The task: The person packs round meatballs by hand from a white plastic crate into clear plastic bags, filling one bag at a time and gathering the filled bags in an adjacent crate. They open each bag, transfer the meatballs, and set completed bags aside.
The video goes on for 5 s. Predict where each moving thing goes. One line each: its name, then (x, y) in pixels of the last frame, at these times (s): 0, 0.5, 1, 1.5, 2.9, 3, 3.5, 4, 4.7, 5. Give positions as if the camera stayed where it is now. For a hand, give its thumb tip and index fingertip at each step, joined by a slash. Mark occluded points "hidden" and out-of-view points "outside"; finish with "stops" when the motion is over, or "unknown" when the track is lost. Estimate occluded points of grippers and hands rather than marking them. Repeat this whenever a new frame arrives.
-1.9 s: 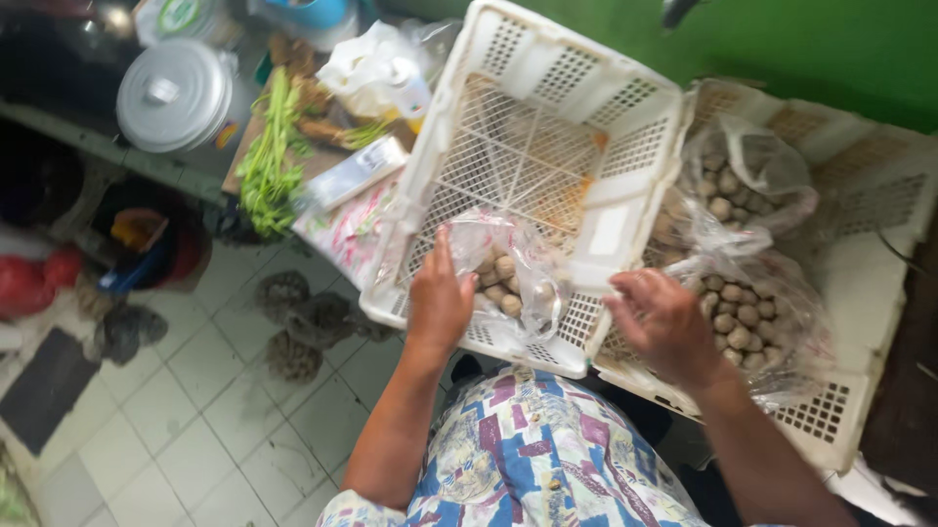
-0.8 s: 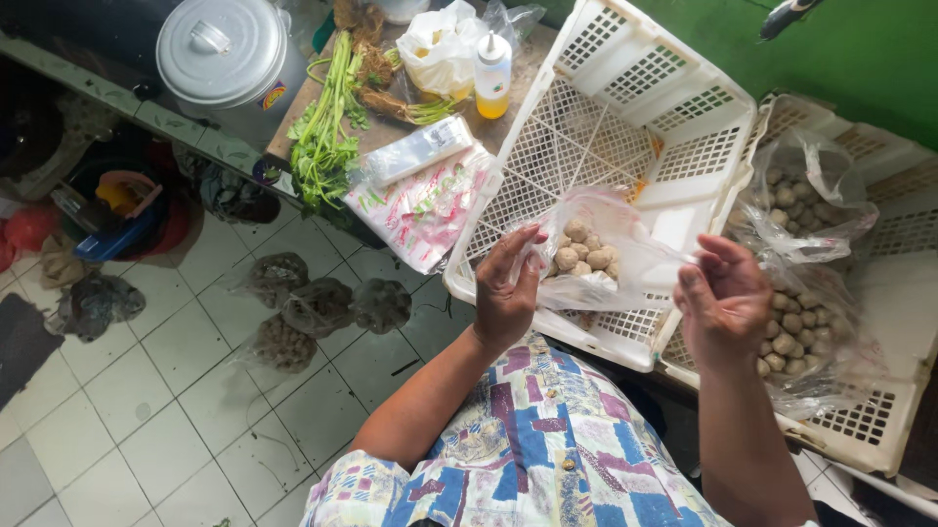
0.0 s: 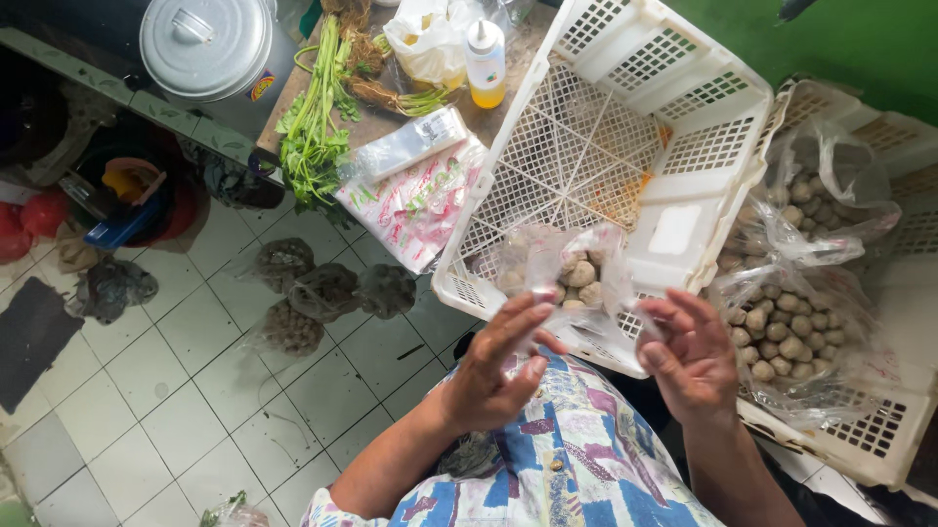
clear bag of large meatballs: (572, 278) (553, 271) (563, 266) (559, 263) (577, 279) (577, 276) (555, 262) (569, 260) (575, 268) (574, 266)
left hand: (541, 360)/(549, 307) (622, 392)/(641, 342) outside outside (521, 255)/(522, 248) (527, 252)/(533, 248) (528, 270)/(524, 265) (518, 218)/(520, 218) (531, 247)/(534, 248) (541, 216)/(550, 223)
right hand: (648, 349)/(671, 290) (620, 341)/(617, 278) (649, 290)/(649, 261) (623, 297)/(626, 262) (609, 291)/(633, 265) (577, 293)/(605, 256) (588, 269)/(586, 258) (641, 223)/(631, 225) (622, 230)/(613, 219) (638, 226)/(631, 215)

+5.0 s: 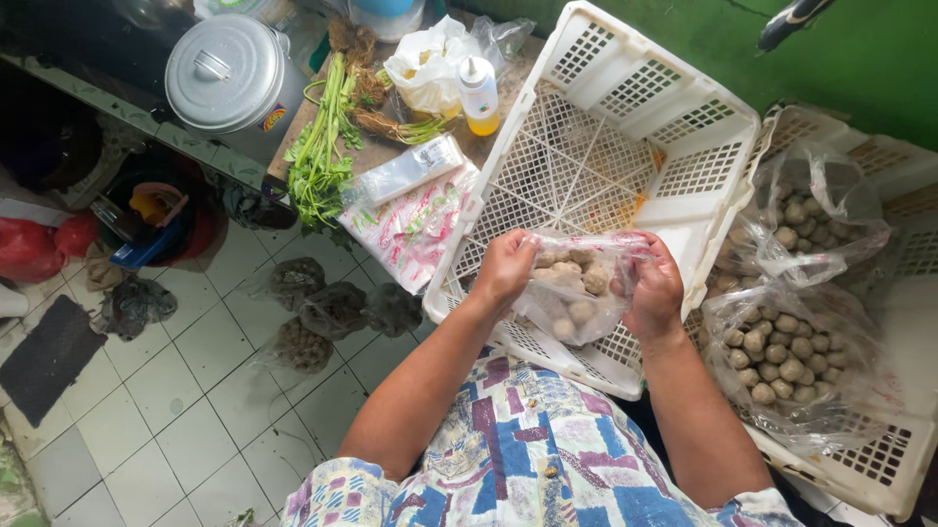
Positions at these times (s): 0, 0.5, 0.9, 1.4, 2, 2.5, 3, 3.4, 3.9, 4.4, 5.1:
clear bag of large meatballs: (572, 287) (572, 270) (562, 286) (579, 288) (574, 268) (574, 265) (581, 258) (573, 263) (586, 265) (585, 279) (589, 281)
left hand: (537, 239)/(546, 245) (539, 237)/(546, 246) (517, 230)/(523, 235) (549, 237)/(559, 252) (549, 247)/(539, 235) (555, 263)/(547, 235) (540, 267)/(529, 219) (538, 263)/(539, 241) (559, 265)/(558, 248) (563, 271)/(569, 262) (565, 292)/(562, 262)
right hand: (632, 248)/(625, 237) (550, 302)/(556, 276) (570, 332)/(576, 327) (622, 262)/(622, 243) (612, 279)/(631, 237) (613, 255)/(618, 235) (618, 252)/(621, 243) (616, 258)/(618, 248) (629, 245)/(641, 231) (613, 286)/(646, 253) (643, 302)/(648, 286)

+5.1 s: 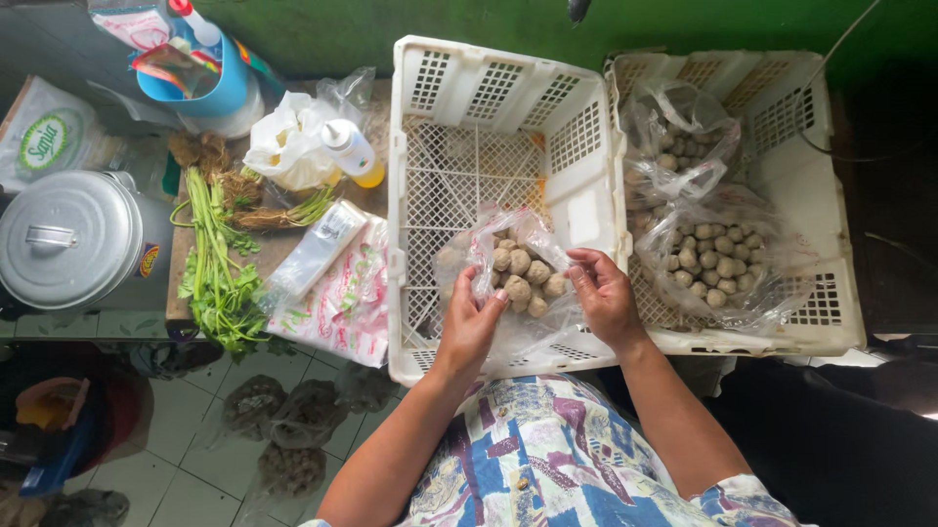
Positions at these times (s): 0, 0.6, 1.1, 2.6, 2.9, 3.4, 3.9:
clear bag of large meatballs: (519, 274) (523, 274) (482, 261) (483, 265) (505, 279) (511, 277) (514, 279)
left hand: (503, 293)/(488, 268) (530, 283)/(504, 239) (543, 267)/(532, 268) (532, 287)/(527, 243) (502, 278)/(468, 221) (464, 283)/(461, 267) (472, 284)/(473, 268)
right hand: (572, 270)/(569, 254) (581, 265)/(569, 250) (562, 269)/(555, 248) (544, 263)/(534, 271) (552, 264)/(552, 245) (563, 249)/(552, 246) (568, 250)/(559, 250)

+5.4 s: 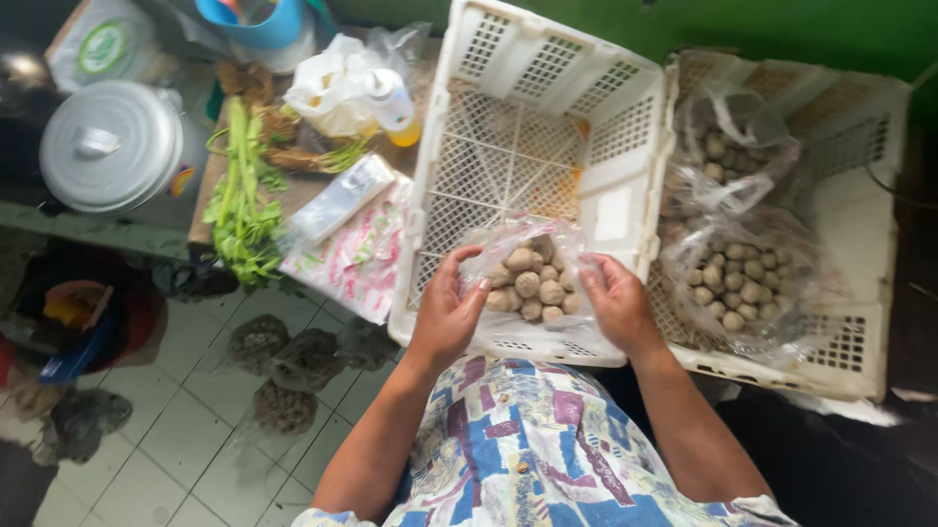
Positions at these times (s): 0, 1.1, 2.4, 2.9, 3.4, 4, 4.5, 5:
clear bag of large meatballs: (528, 280) (520, 281) (541, 275) (521, 263) (516, 273) (316, 171) (279, 165) (275, 169)
left hand: (490, 280)/(485, 248) (445, 294)/(442, 277) (507, 267)/(514, 253) (559, 305)/(541, 222) (586, 237)/(577, 248) (267, 26)/(297, 66) (278, 122)/(273, 132) (265, 205)/(199, 166)
right hand: (580, 273)/(574, 260) (569, 309)/(559, 293) (583, 252)/(579, 244) (582, 270)/(576, 267) (612, 295)/(631, 278) (601, 305)/(612, 302) (617, 307)/(621, 304) (617, 310)/(623, 304)

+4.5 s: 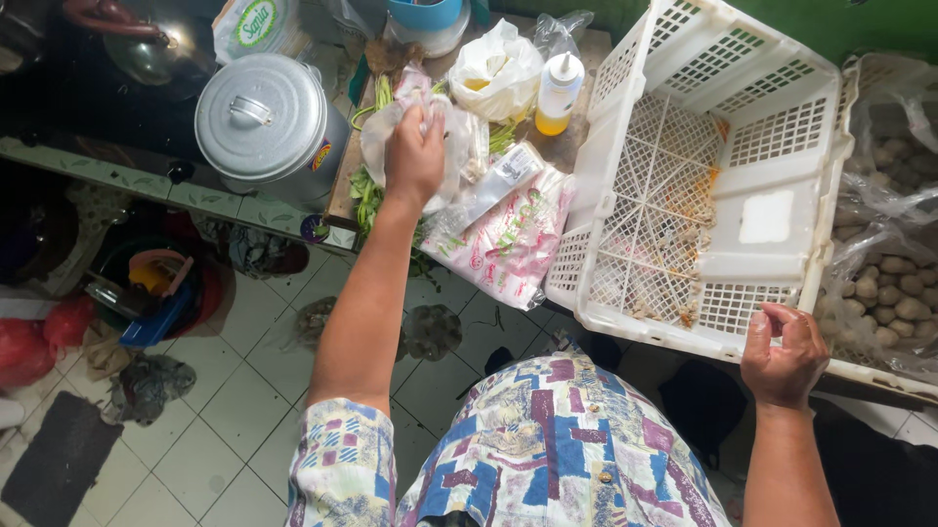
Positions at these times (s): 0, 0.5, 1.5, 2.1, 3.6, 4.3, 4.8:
clear bag full of small meatballs: (890, 297) (890, 297) (890, 297) (890, 297) (868, 308) (901, 309) (839, 294)
left hand: (443, 103)/(431, 113) (436, 183)/(391, 139) (642, 313)/(637, 262) (721, 325)/(720, 282) (860, 268)/(829, 227) (884, 265)/(908, 206) (787, 281)/(786, 269)
right hand: (760, 314)/(764, 312) (767, 317)/(773, 311) (739, 325)/(745, 319) (933, 359)/outside (887, 359)/outside outside (876, 331)/(873, 322)

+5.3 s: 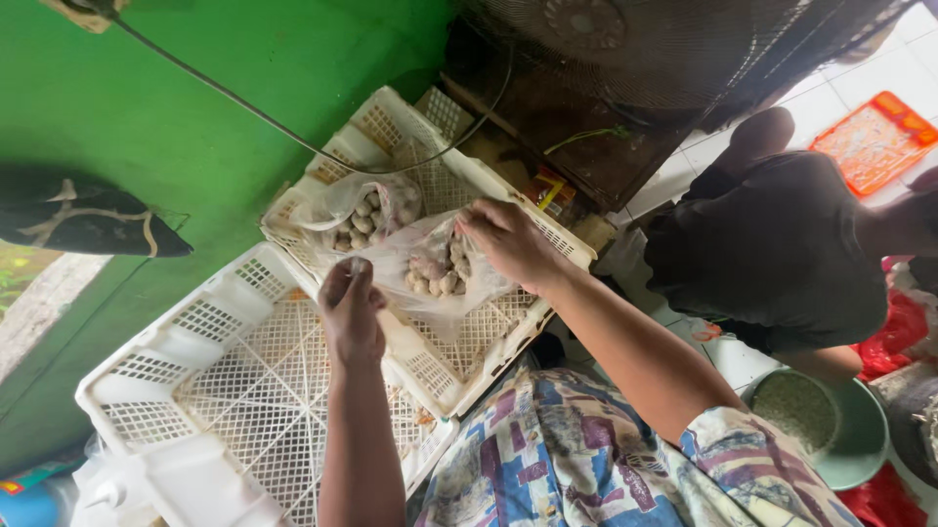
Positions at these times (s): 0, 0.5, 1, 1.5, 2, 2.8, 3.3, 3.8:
clear bag full of small meatballs: (435, 263) (498, 273) (499, 276) (472, 284) (464, 284) (455, 301) stops
left hand: (365, 262)/(369, 264) (427, 290)/(383, 255) (425, 291)/(427, 295) (375, 273)/(379, 276) (447, 343)/(452, 334) (465, 378)/(461, 364) (457, 365)/(455, 353) (454, 357)/(449, 342)
right hand: (463, 217)/(458, 229) (438, 300)/(441, 272) (444, 330)/(449, 290) (506, 291)/(506, 270) (498, 258)/(508, 232) (358, 241)/(341, 249) (369, 233)/(350, 235) (369, 235)/(351, 233)

